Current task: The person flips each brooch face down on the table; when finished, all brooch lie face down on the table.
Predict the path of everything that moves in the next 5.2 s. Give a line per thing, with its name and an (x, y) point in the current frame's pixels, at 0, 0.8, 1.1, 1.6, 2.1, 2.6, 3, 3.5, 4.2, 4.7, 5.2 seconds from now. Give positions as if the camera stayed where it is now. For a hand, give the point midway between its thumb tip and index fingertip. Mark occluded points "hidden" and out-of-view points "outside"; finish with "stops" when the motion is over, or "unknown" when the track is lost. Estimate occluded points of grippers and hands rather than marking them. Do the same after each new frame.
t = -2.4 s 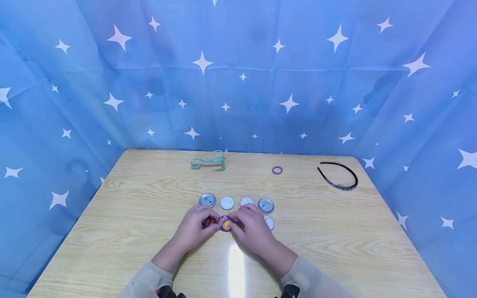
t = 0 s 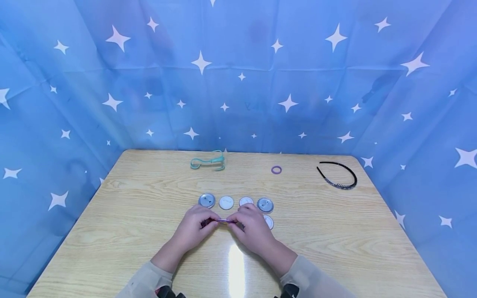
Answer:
left hand: (225, 223) (227, 222) (228, 224) (227, 226) (227, 225) (212, 221) (212, 225) (209, 222) stops
right hand: (233, 224) (236, 225) (235, 227) (233, 231) (233, 230) (232, 228) (229, 224) (215, 223) (214, 220) stops

